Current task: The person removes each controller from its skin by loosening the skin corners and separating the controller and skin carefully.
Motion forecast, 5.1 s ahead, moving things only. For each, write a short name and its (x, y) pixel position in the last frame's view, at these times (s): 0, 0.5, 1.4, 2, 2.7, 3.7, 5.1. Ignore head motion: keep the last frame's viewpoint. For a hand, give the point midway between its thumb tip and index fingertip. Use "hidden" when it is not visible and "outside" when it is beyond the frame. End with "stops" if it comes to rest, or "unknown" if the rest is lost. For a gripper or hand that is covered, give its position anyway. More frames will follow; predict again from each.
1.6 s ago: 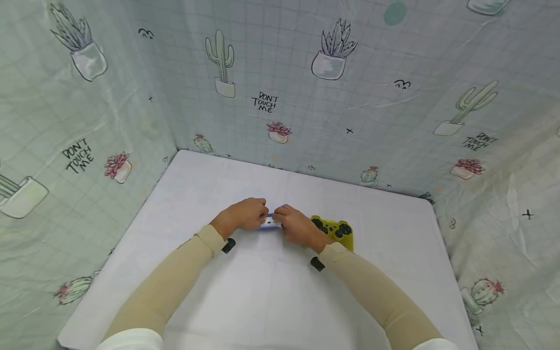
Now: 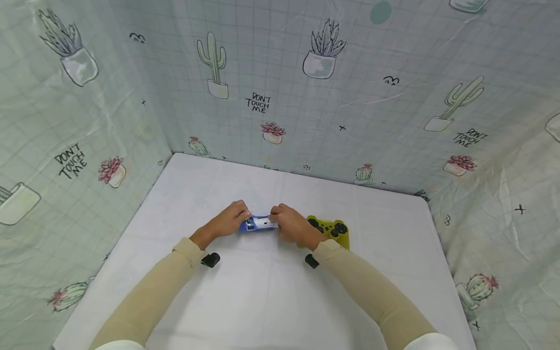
left hand: (246, 218) (239, 221) (256, 228) (256, 228) (250, 230) (240, 232) (241, 234)

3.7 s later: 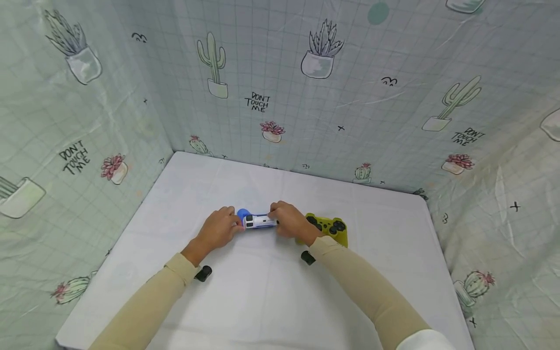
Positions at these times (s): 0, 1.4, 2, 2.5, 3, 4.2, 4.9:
left hand: (239, 230) (240, 232) (248, 223) (251, 224) (250, 224) (246, 222) (240, 221)

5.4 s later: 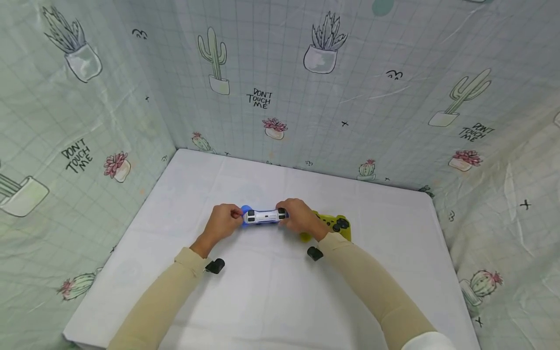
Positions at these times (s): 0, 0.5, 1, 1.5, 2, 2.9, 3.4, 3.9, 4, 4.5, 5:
left hand: (239, 218) (238, 217) (239, 217) (238, 215) (250, 211) (249, 205) stops
right hand: (276, 217) (276, 216) (275, 217) (275, 215) (274, 211) stops

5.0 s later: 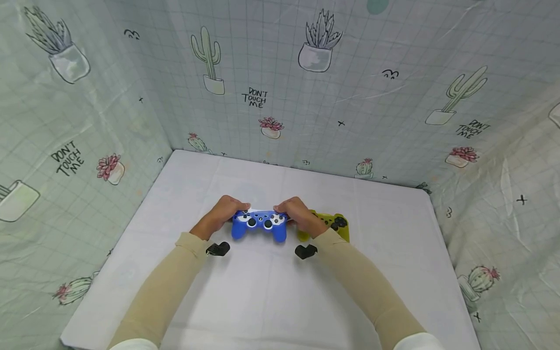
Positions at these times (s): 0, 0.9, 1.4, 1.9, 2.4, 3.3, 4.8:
right hand: (272, 210) (272, 211) (273, 211) (274, 213) (276, 215) (277, 212) (281, 216)

